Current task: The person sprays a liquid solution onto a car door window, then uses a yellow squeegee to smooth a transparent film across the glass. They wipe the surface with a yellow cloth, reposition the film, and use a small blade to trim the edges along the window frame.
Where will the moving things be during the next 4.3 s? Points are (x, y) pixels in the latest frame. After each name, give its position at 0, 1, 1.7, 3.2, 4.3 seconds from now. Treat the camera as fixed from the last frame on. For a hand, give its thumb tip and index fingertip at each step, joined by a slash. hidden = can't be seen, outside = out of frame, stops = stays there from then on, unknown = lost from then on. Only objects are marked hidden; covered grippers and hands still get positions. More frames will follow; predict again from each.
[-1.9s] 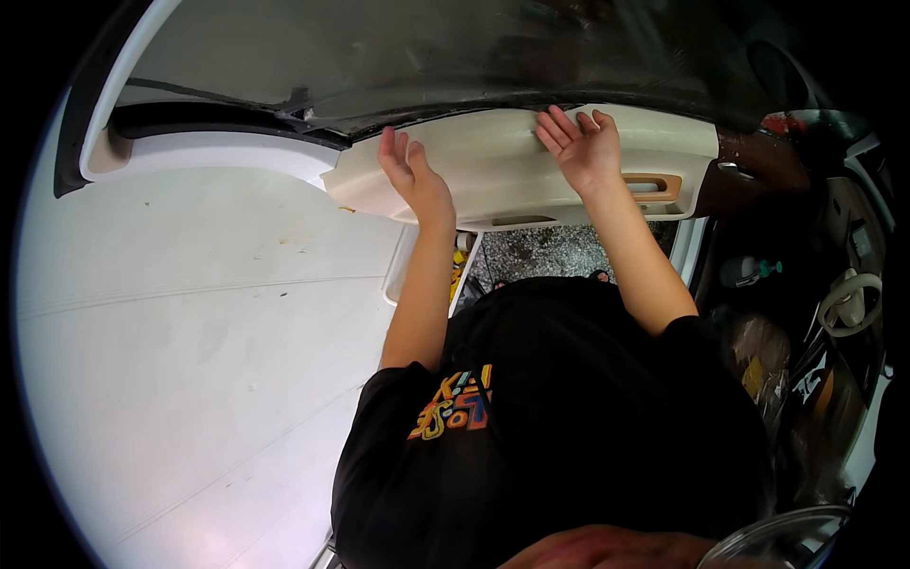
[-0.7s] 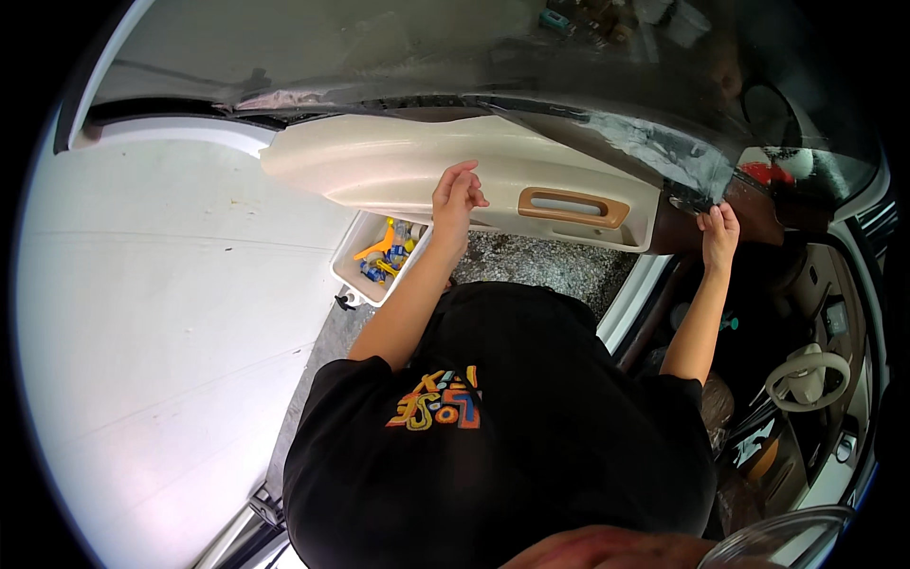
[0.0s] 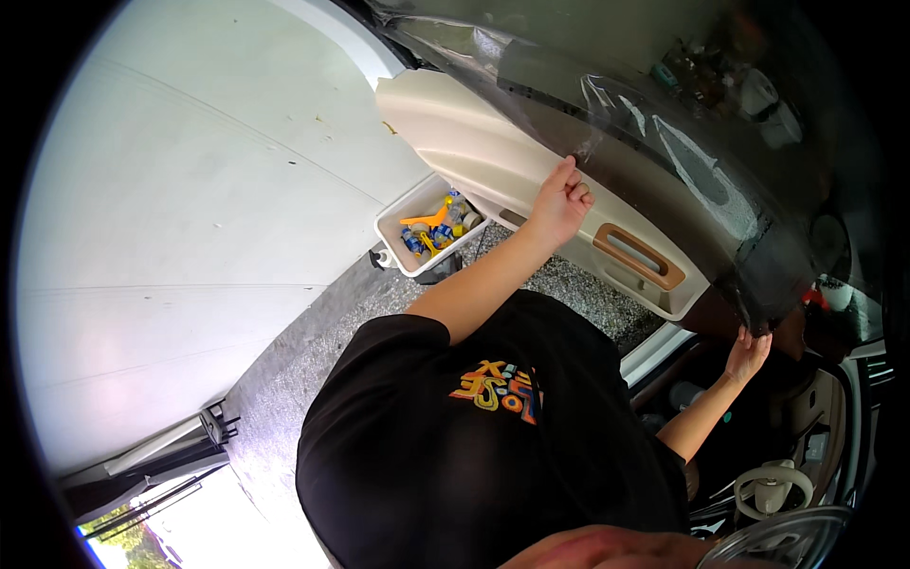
white pump sprayer with teal top: (691, 397) (691, 397) (691, 394) (393, 298) (381, 283)
tinted window film: (619, 100) (667, 63) (667, 63) (630, 84) (600, 16)
left hand: (569, 158)/(568, 168) (471, 278)/(471, 284) (582, 410)/(580, 405) (407, 335)/(407, 331) (379, 320)/(379, 311)
right hand: (764, 338)/(765, 323) (562, 423)/(569, 419) (683, 395)/(680, 395) (444, 121)/(443, 112) (409, 60)/(417, 56)

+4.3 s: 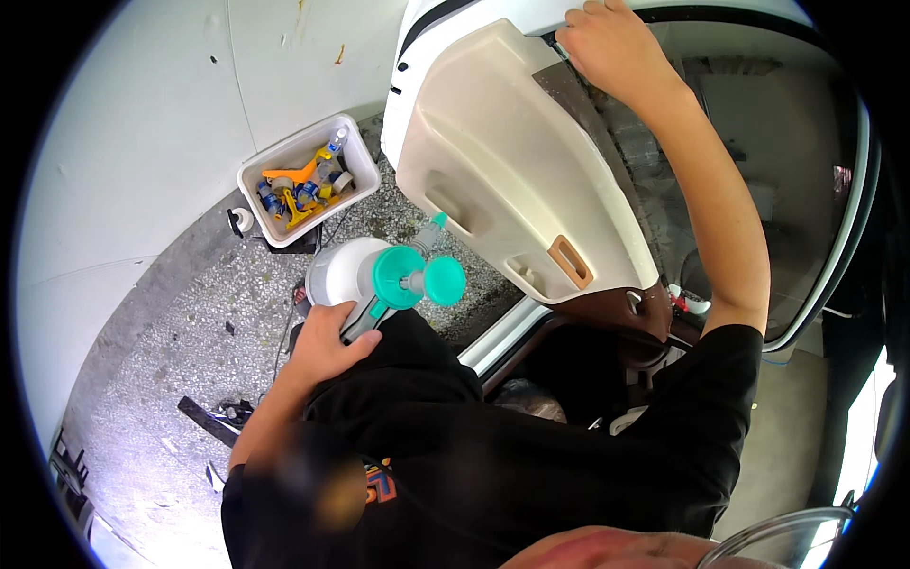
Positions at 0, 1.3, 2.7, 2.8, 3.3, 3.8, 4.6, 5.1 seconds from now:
white pump sprayer with teal top: (370, 280) (392, 195) (413, 174) (432, 194) (427, 187) (481, 258) (647, 327) (615, 397)
tinted window film: (725, 164) (708, 152) (747, 186) (749, 183) (751, 189) (721, 180) (679, 129) (679, 129)
left hand: (373, 334)/(352, 317) (348, 306)/(339, 295) (381, 245)/(368, 239) (401, 259)/(389, 247) (367, 271)/(378, 268) (447, 295)/(438, 292) (584, 327)/(555, 325) (578, 414)/(572, 399)
right hand: (583, 48)/(592, 53) (578, 195)/(580, 179) (702, 119)/(691, 109) (708, 116)/(697, 106) (719, 127)/(704, 115) (678, 92)/(640, 58) (490, 383)/(486, 383) (581, 389)/(571, 381)

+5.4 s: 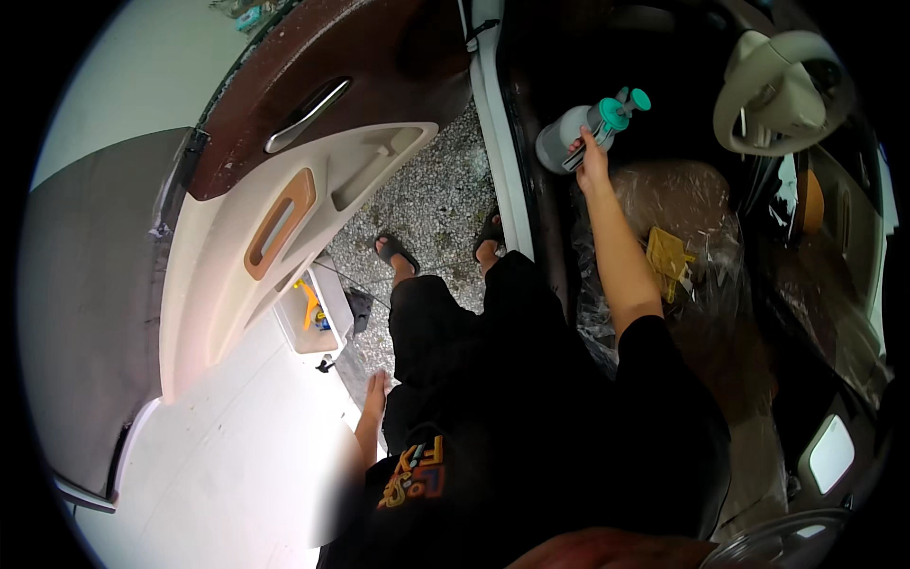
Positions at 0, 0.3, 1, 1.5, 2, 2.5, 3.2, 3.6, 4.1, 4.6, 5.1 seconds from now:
white pump sprayer with teal top: (583, 134) (591, 112) (579, 118) stops
tinted window film: (92, 299) (92, 299) (92, 299) (92, 299) (92, 299) (92, 299) (141, 327) (141, 317) (131, 307) (128, 299) (124, 290)
left hand: (383, 370)/(392, 367) (391, 428)/(415, 431) (385, 451)/(407, 430) (360, 458)/(378, 436) (345, 448)/(374, 434) (180, 388)/(182, 386) (176, 393)/(176, 392) (178, 389)/(179, 387) (155, 393)/(141, 411) (148, 386)/(138, 399) (146, 382)/(137, 392)
right hand: (581, 129)/(578, 136) (589, 126)/(594, 127) (394, 397)/(392, 387) (383, 419)/(381, 412) (432, 361)/(457, 368) (277, 345)/(284, 342) (187, 312)/(190, 310) (185, 277)/(192, 282) (189, 291)/(205, 302) (199, 295)/(213, 302) (196, 286)/(211, 294)

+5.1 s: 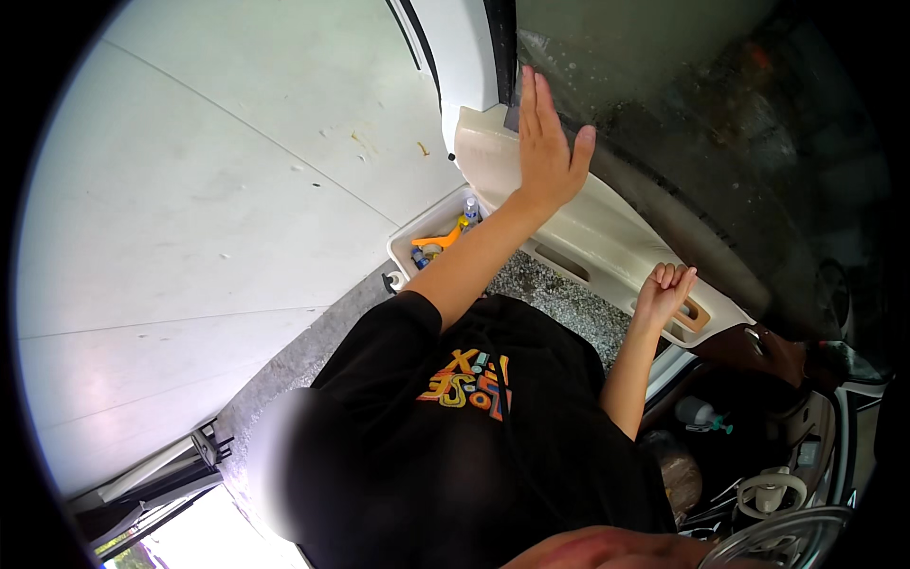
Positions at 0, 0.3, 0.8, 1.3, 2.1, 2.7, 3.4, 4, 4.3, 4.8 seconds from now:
left hand: (590, 132)/(540, 80) (610, 131)/(542, 81) (621, 128)/(549, 80) (614, 125)/(542, 83) (565, 87)/(532, 87) (576, 96)/(540, 98) (591, 100)/(522, 56) (617, 128)/(556, 92) (623, 118)/(551, 82) (633, 116)/(550, 73)

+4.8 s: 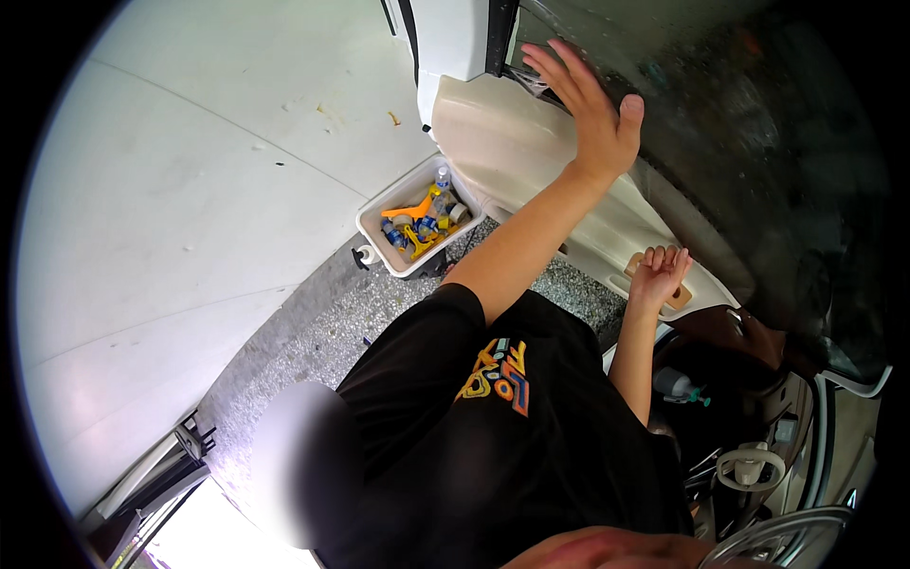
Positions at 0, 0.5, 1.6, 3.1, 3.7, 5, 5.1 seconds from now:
tinted window film: (704, 128) (668, 137) (739, 183) (739, 183) (714, 155) (737, 152) (737, 153)
left hand: (645, 102)/(552, 45) (574, 127)/(520, 76) (610, 117)/(547, 86) (610, 94)/(539, 66) (612, 98)/(536, 72) (709, 219)/(750, 226) (713, 222)/(752, 230)
right hand: (684, 250)/(683, 254) (688, 277)/(681, 265) (772, 300)/(771, 297) (773, 304)/(779, 297) (749, 274)/(713, 246) (755, 293)/(742, 274) (755, 290)/(741, 271)

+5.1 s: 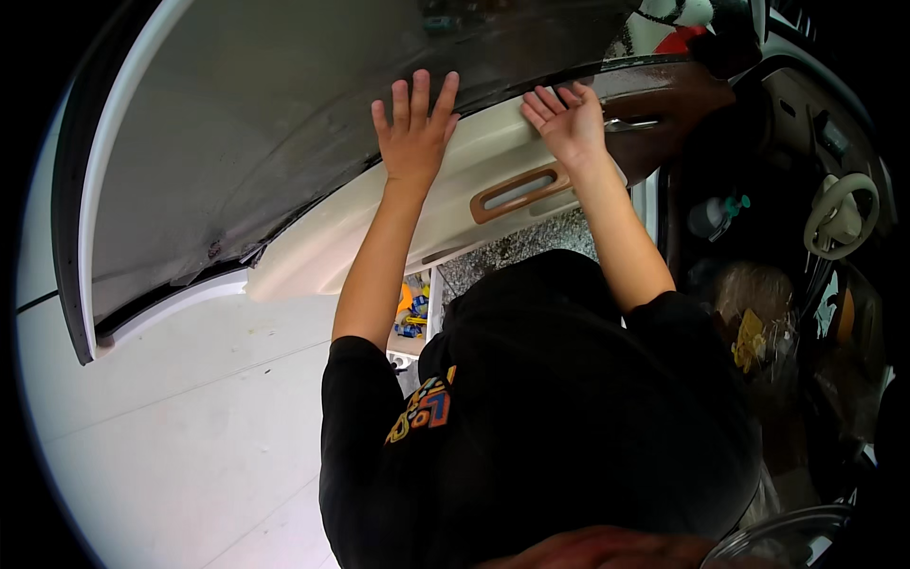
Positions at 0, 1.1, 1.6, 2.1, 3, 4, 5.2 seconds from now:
tinted window film: (334, 100) (349, 83) (356, 43) (407, 80) stops
flat black tool: hidden hidden hidden hidden hidden (833, 344) (671, 75)
left hand: (451, 116)/(451, 79) (447, 111)/(443, 74) (453, 112)/(437, 71) (527, 257)/(542, 225) (552, 328)/(550, 318) (691, 338)/(693, 321) (524, 116)/(513, 87)
right hand: (575, 84)/(558, 88) (565, 90)/(543, 89) (598, 79)/(592, 76) (603, 360)/(607, 340) (756, 382)/(760, 393) (821, 339)/(813, 344) (651, 68)/(649, 79)

